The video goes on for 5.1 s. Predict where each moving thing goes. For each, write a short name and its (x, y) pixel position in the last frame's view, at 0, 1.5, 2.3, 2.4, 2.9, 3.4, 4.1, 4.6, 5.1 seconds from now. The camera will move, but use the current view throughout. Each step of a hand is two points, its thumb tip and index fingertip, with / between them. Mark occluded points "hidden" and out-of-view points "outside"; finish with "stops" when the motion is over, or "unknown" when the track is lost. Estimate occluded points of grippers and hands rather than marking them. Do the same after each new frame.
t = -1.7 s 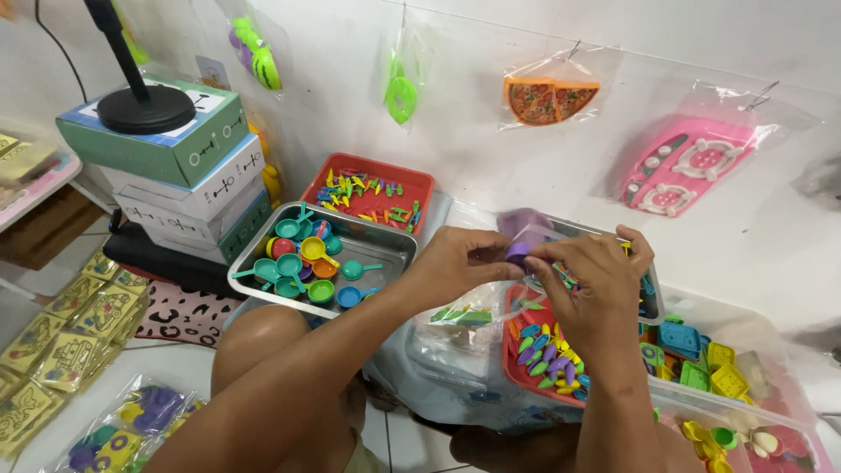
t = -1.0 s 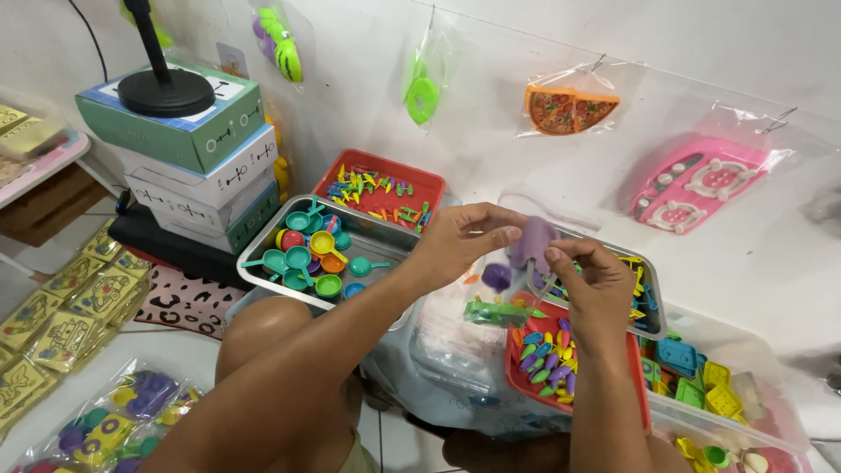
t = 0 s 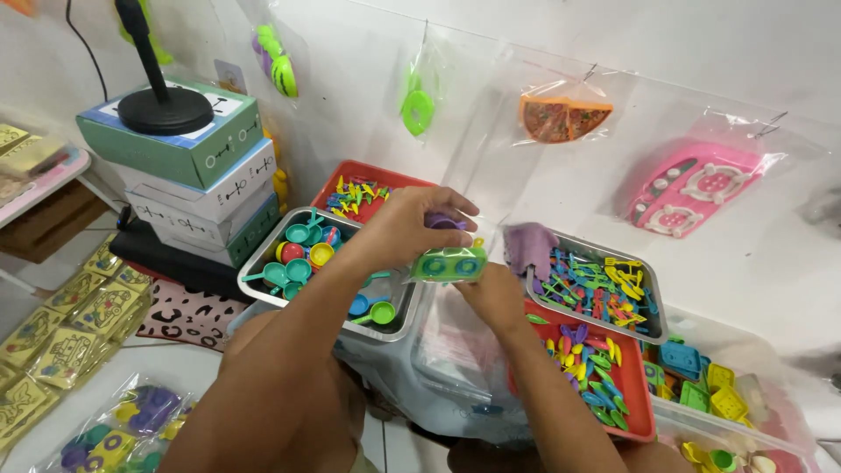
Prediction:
clear plastic bag with green toy stove: (456, 236) (487, 264) (487, 273) (488, 273) (502, 262) (485, 220) (460, 208) (493, 249) (527, 272)
purple toy pot: (444, 221) (468, 260) (474, 263) (474, 260) (487, 257) (468, 210) (451, 204) (480, 242) (505, 268)
teal toy pan: hidden (532, 220) (503, 282) (505, 283) (525, 276) (507, 221) (475, 212) (507, 262) (537, 298)
pair of orange toy carrots: (473, 283) (473, 283) (473, 283) (473, 283) (473, 283) (473, 283) (475, 276) (641, 218) (654, 171)
left hand: (470, 250)/(478, 219) (489, 287)/(497, 256) (493, 288)/(502, 256) (492, 285)/(504, 252) (511, 266)/(519, 245) (488, 217)/(490, 195) (468, 207)/(467, 183) (500, 253)/(501, 243) (521, 285)/(529, 262)
right hand: (454, 275)/(467, 279) (583, 172)/(578, 166) (528, 267)/(531, 257) (525, 270)/(529, 258) (524, 267)/(529, 259) (530, 259)/(532, 246) (479, 281)/(478, 275) (652, 218)/(660, 204) (652, 170)/(659, 148)

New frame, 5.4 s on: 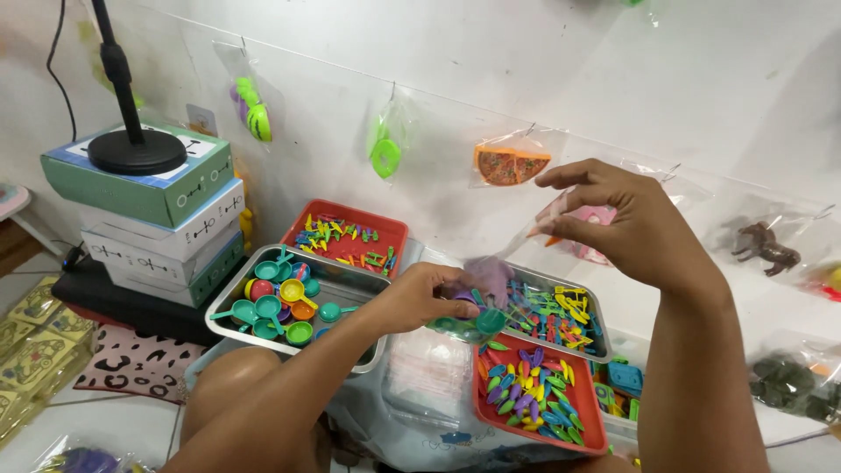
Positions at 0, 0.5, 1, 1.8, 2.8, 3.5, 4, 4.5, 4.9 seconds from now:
clear plastic bag with green toy stove: (486, 292) (483, 296) (485, 293) (480, 284) (478, 291) (482, 292) (613, 343) (515, 307) (487, 295)
purple toy pot: (464, 297) (459, 300) (460, 298) (456, 289) (462, 280) (473, 291) (642, 342) (504, 305) (475, 298)
teal toy pan: (489, 321) (488, 325) (487, 325) (486, 313) (484, 285) (555, 304) (603, 318) hidden hidden
pair of orange toy carrots: (551, 236) (577, 206) (547, 229) (531, 215) (493, 289) (503, 295) (519, 298) (535, 302) (510, 292)
left hand: (479, 312)/(484, 298) (477, 314)/(490, 300) (476, 313)/(489, 289) (474, 304)/(483, 278) (478, 298)/(481, 269) (484, 311)/(483, 264) (492, 313)/(494, 266) (493, 324)/(474, 262) (479, 299)/(483, 280)
right hand: (541, 228)/(540, 230) (592, 194)/(593, 186) (548, 208)/(539, 211) (537, 191)/(532, 194) (505, 243)/(508, 232) (506, 288)/(504, 261) (619, 291)/(617, 311) (538, 282)/(529, 288) (540, 303)/(532, 292)

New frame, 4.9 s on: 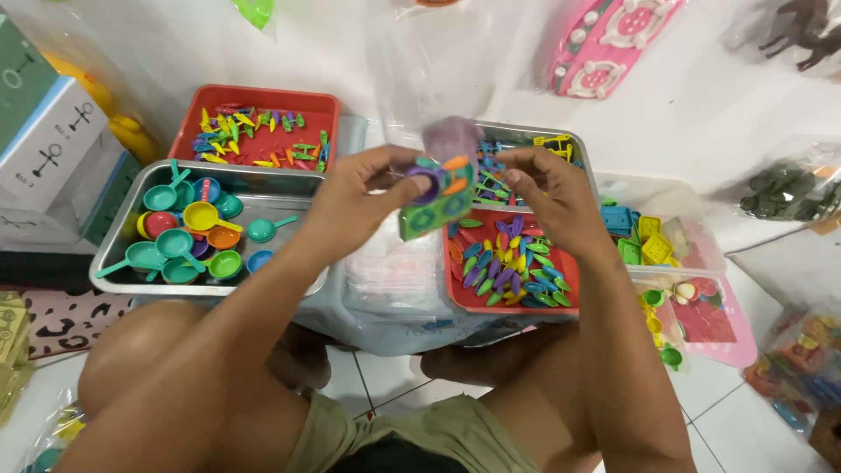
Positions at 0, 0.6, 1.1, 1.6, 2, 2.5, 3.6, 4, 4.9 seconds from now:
clear plastic bag with green toy stove: (436, 177) (410, 182) (410, 194) (414, 198) (409, 198) (412, 200) (437, 204) (452, 219) (431, 194)
purple toy pot: (422, 184) (399, 182) (400, 194) (405, 200) (404, 199) (406, 201) (415, 217) (419, 236) (416, 202)
pair of orange toy carrots: (456, 175) (431, 177) (430, 191) (436, 197) (434, 196) (436, 198) (441, 219) (444, 239) (449, 207)
pair of blue toy vegetables: hidden hidden hidden hidden (484, 242) hidden (563, 98) (552, 125) (454, 190)
left hand: (427, 186)/(429, 158) (399, 175)/(408, 155) (401, 186)/(410, 165) (407, 192)/(418, 171) (406, 190)/(415, 170) (413, 191)/(419, 173) (416, 214)/(429, 199) (422, 230)/(437, 216) (417, 189)/(428, 159)
right hand: (507, 172)/(497, 159) (503, 280)/(502, 272) (500, 273)/(496, 262) (482, 256)/(485, 245) (488, 239)/(480, 224) (461, 252)/(457, 230) (581, 111)/(588, 87) (566, 137)/(575, 116) (466, 166)/(468, 158)

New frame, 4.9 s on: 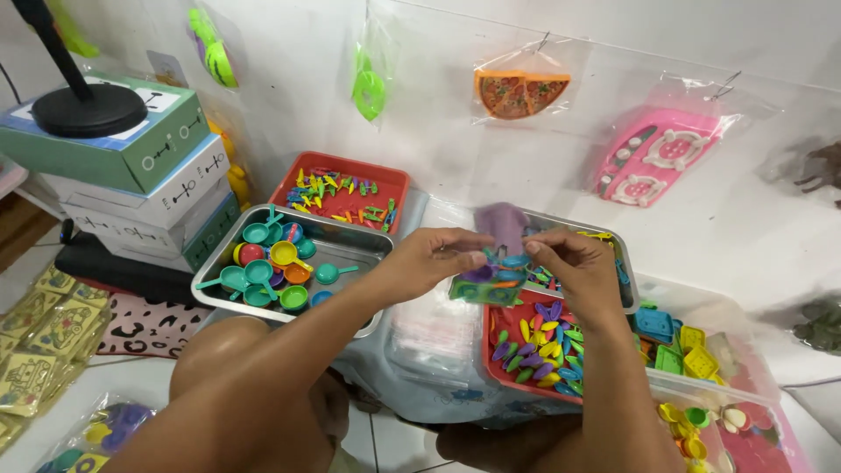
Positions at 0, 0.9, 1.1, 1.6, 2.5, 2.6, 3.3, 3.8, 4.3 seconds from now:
clear plastic bag with green toy stove: (491, 267) (460, 277) (460, 286) (463, 291) (493, 260) (492, 262) (492, 264) (469, 276) (464, 264)
purple toy pot: (477, 272) (450, 284) (450, 285) (455, 281) (479, 246) (480, 247) (478, 247) (454, 263) hidden
pair of orange toy carrots: (506, 281) hidden hidden hidden (509, 257) (507, 257) (507, 241) hidden hidden
pair of blue toy vegetables: (513, 267) (477, 283) (478, 283) (481, 279) (513, 237) (512, 238) (515, 241) (481, 256) hidden
left hand: (482, 261)/(494, 238) (446, 258)/(440, 227) (448, 251)/(425, 220) (443, 273)/(443, 260) (480, 264)/(480, 235) (479, 262)/(479, 232) (485, 260)/(487, 237) (454, 272)/(473, 231) (434, 259)/(469, 243)
right hand: (525, 249)/(527, 242) (496, 263)/(508, 244) (498, 259)/(508, 252) (493, 275)/(493, 263) (503, 269)/(509, 223) (486, 271)/(495, 240) (490, 263)/(497, 251) (447, 292)/(493, 232) (435, 307)/(446, 246)

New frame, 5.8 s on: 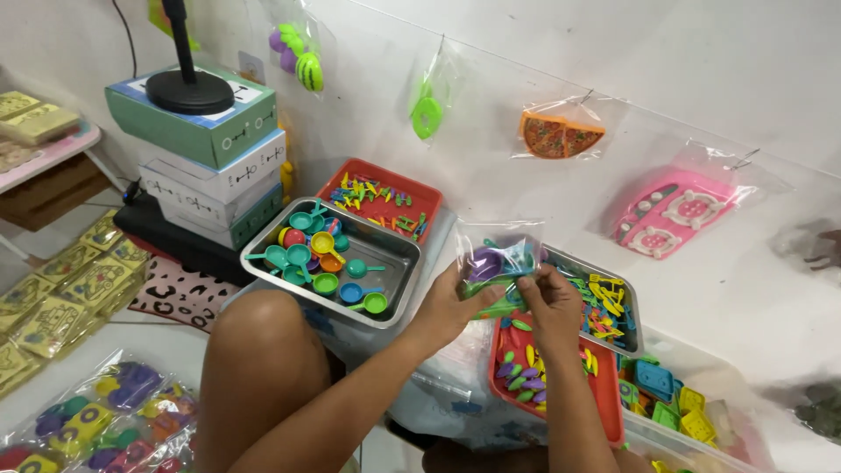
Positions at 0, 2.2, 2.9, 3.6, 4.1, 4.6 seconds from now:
clear plastic bag with green toy stove: (499, 269) outside hidden hidden hidden hidden
purple toy pot: (484, 264) outside hidden hidden hidden hidden
left hand: (504, 294)/(489, 253) outside unknown

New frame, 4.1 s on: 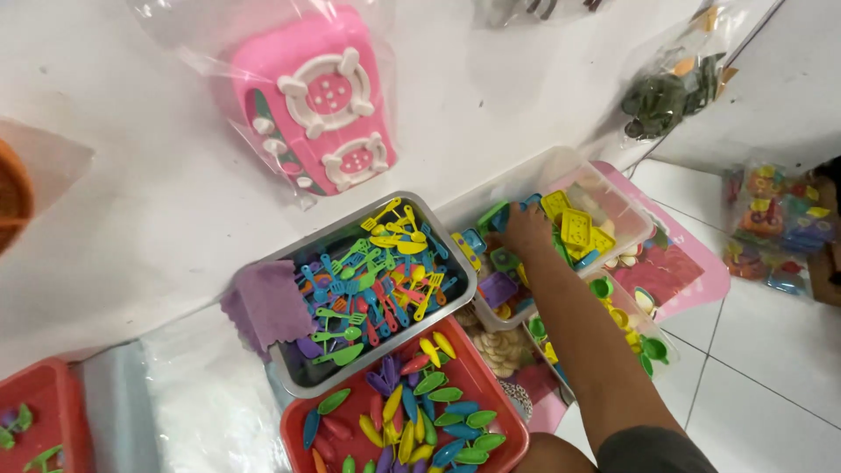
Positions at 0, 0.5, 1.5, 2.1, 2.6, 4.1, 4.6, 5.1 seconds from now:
purple cloth: (268, 305) (268, 305) (268, 305) (268, 305) (268, 305) (215, 317) outside outside
right hand: (486, 239)/(515, 216) (510, 221)/(527, 204) (516, 229)/(529, 226) (496, 254)/(504, 227) (497, 272)/(496, 248) (241, 297)/(204, 312) outside/(108, 466) outside

